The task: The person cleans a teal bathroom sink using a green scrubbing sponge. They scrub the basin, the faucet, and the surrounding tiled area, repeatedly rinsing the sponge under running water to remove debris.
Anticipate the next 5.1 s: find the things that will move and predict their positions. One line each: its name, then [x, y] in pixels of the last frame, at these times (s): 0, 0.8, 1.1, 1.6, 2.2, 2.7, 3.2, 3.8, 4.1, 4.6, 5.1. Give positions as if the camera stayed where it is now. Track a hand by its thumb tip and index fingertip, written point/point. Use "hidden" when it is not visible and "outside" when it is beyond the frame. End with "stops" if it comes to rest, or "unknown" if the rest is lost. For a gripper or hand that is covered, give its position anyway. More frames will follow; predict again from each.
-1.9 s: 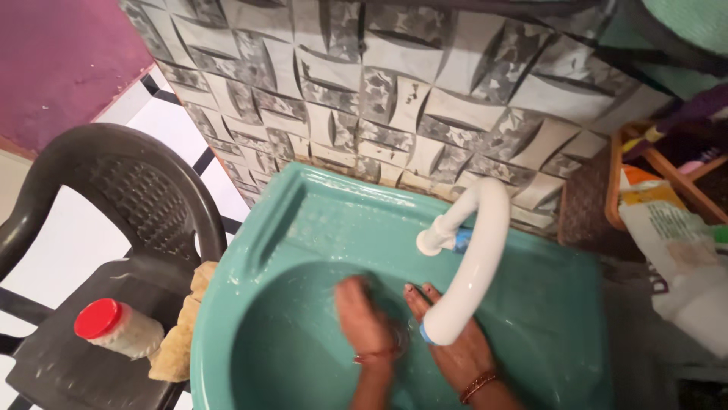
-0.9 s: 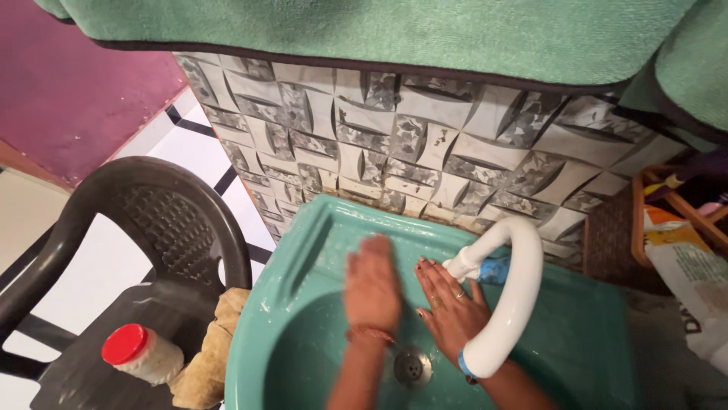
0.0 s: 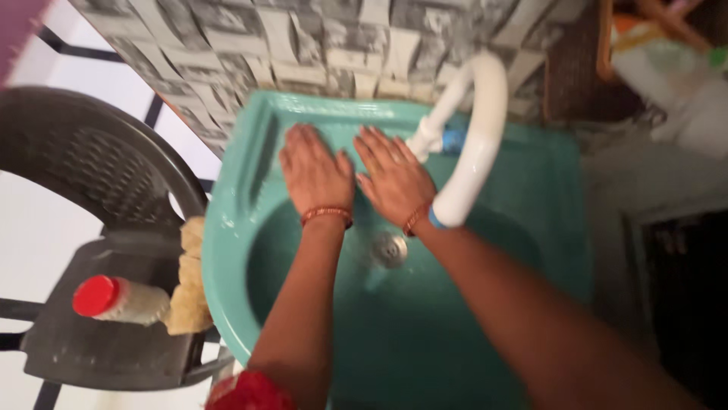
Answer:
green scrubbing sponge: hidden [288, 123] hidden hidden hidden [208, 198] hidden hidden hidden hidden hidden
left hand: [344, 153]/[311, 126] [289, 120]/[269, 114] [280, 97]/[255, 82] [270, 107]/[251, 117] [263, 131]/[246, 138] [192, 189]/[198, 177] [240, 149]/[237, 126] [285, 342]/[299, 321] [385, 373]/[359, 372] [402, 403]/[384, 404] [488, 397]/[470, 386]
right hand: [362, 179]/[358, 140] [366, 168]/[355, 137] [366, 165]/[355, 135] [368, 164]/[357, 135] [362, 164]/[354, 137] [260, 187]/[272, 148] [258, 216]/[273, 164] [287, 373]/[276, 350] [386, 369]/[385, 360] outside outside

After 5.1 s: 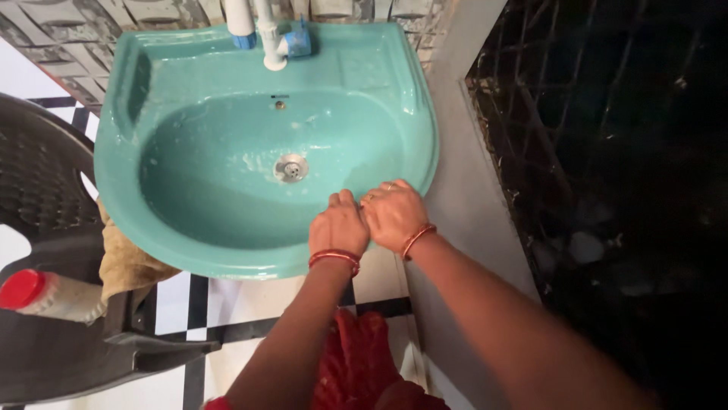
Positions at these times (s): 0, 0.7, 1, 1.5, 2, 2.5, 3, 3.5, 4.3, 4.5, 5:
left hand: [359, 207]/[347, 207] [379, 211]/[370, 187] [351, 205]/[339, 185] [374, 191]/[387, 174] [409, 140]/[411, 114] [399, 38]/[398, 6] [350, 42]/[346, 11] [328, 49]/[325, 20] [206, 43]/[180, 23] [237, 52]/[223, 19] [249, 41]/[232, 12]
right hand: [367, 207]/[370, 210] [382, 182]/[383, 188] [402, 161]/[405, 127] [407, 116]/[400, 72] [402, 56]/[403, 26] [410, 46]/[416, 21] [399, 47]/[392, 24] [396, 48]/[388, 21] [306, 50]/[321, 21] [265, 67]/[279, 25] [272, 66]/[280, 25]

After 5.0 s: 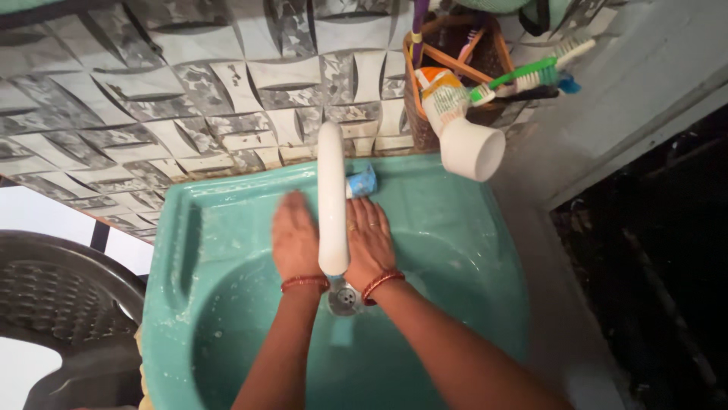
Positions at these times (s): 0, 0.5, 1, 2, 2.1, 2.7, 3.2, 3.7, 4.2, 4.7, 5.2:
green scrubbing sponge: hidden hidden [347, 272] [378, 186] hidden hidden hidden hidden hidden [288, 228] [360, 152]
left hand: [316, 220]/[300, 192] [306, 208]/[288, 173] [337, 252]/[348, 250] [359, 157]/[374, 150] [418, 183]/[419, 179] [405, 150]/[399, 164] [349, 148]/[351, 155] [350, 228]/[349, 224] [326, 250]/[355, 254] [257, 204]/[274, 206] [367, 112]/[368, 135]
right hand: [339, 240]/[348, 198] [350, 217]/[360, 201] [359, 201]/[360, 177] [317, 217]/[290, 204] [354, 199]/[317, 197] [341, 194]/[325, 185] [313, 171]/[342, 150] [298, 214]/[312, 201] [312, 246]/[324, 239] [336, 229]/[323, 229] [355, 211]/[322, 242]

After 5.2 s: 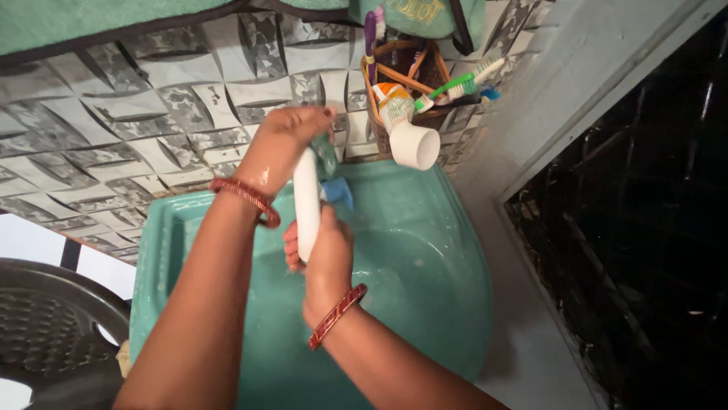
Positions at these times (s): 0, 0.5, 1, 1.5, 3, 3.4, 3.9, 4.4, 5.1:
green scrubbing sponge: [324, 154] [270, 185] hidden hidden hidden hidden hidden [435, 211] [447, 282]
left hand: [327, 119]/[331, 139] [245, 185]/[243, 175] [294, 229]/[265, 201] [299, 222]/[265, 198] [307, 208]/[279, 196] [309, 212]/[283, 198] [313, 210]/[287, 193] [317, 207]/[302, 188] [305, 212]/[285, 196]
right hand: [324, 205]/[296, 233] [343, 189]/[329, 204] [323, 165]/[320, 187] [353, 190]/[367, 178] [332, 224]/[346, 193] [346, 205]/[366, 180] [412, 201]/[410, 188] [432, 219]/[435, 200] [445, 289]/[442, 266]

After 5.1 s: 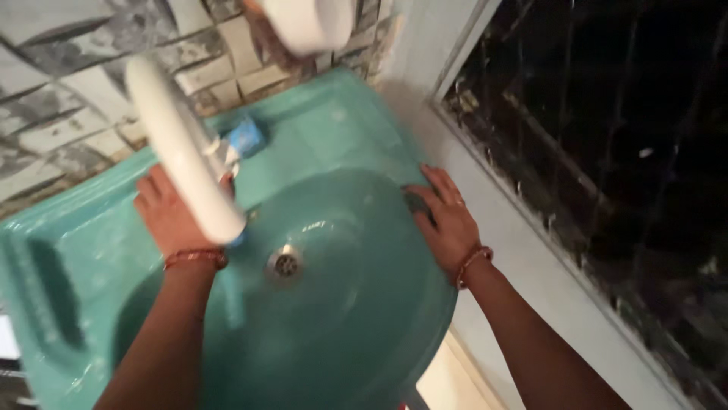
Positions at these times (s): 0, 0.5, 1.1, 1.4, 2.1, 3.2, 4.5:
green scrubbing sponge: [416, 205] [357, 310] hidden hidden hidden [312, 276] hidden
left hand: [221, 182]/[184, 171] [354, 290]/[345, 269] [288, 367]/[264, 327] [349, 379]/[381, 336] [330, 313]/[318, 274] [299, 287]/[300, 265] [298, 274]/[307, 264]
right hand: [416, 213]/[406, 189] [369, 313]/[355, 291] [397, 303]/[395, 278] [399, 300]/[395, 278] [377, 301]/[356, 269] [344, 331]/[329, 255] [305, 333]/[311, 256]

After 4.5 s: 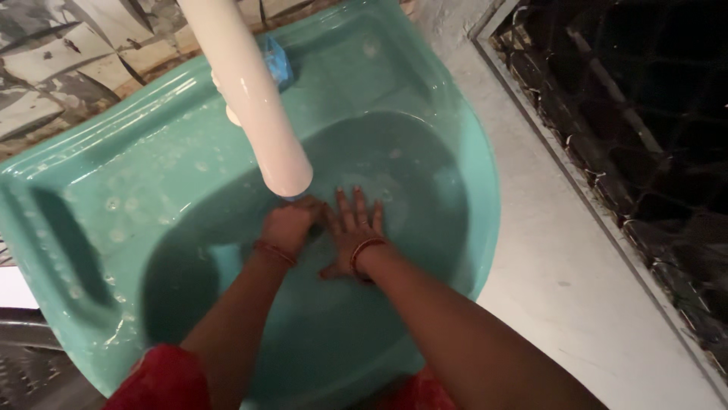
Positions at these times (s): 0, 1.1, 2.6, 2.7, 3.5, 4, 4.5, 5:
blue tap handle: [275, 63] [275, 63] [271, 62] [269, 60] [274, 72] [274, 81] stops
left hand: [311, 221]/[320, 211] [257, 220]/[251, 225] [206, 178]/[144, 157] [159, 167]/[91, 159] [250, 168]/[257, 179] [267, 150]/[255, 136] [282, 160]/[264, 146] [271, 139]/[290, 106]
right hand: [320, 281]/[327, 204] [327, 258]/[338, 196] [250, 112]/[237, 53] [248, 104]/[233, 55] [280, 129]/[276, 80] [227, 147]/[219, 139] [298, 103]/[253, 93] outside/[155, 8]

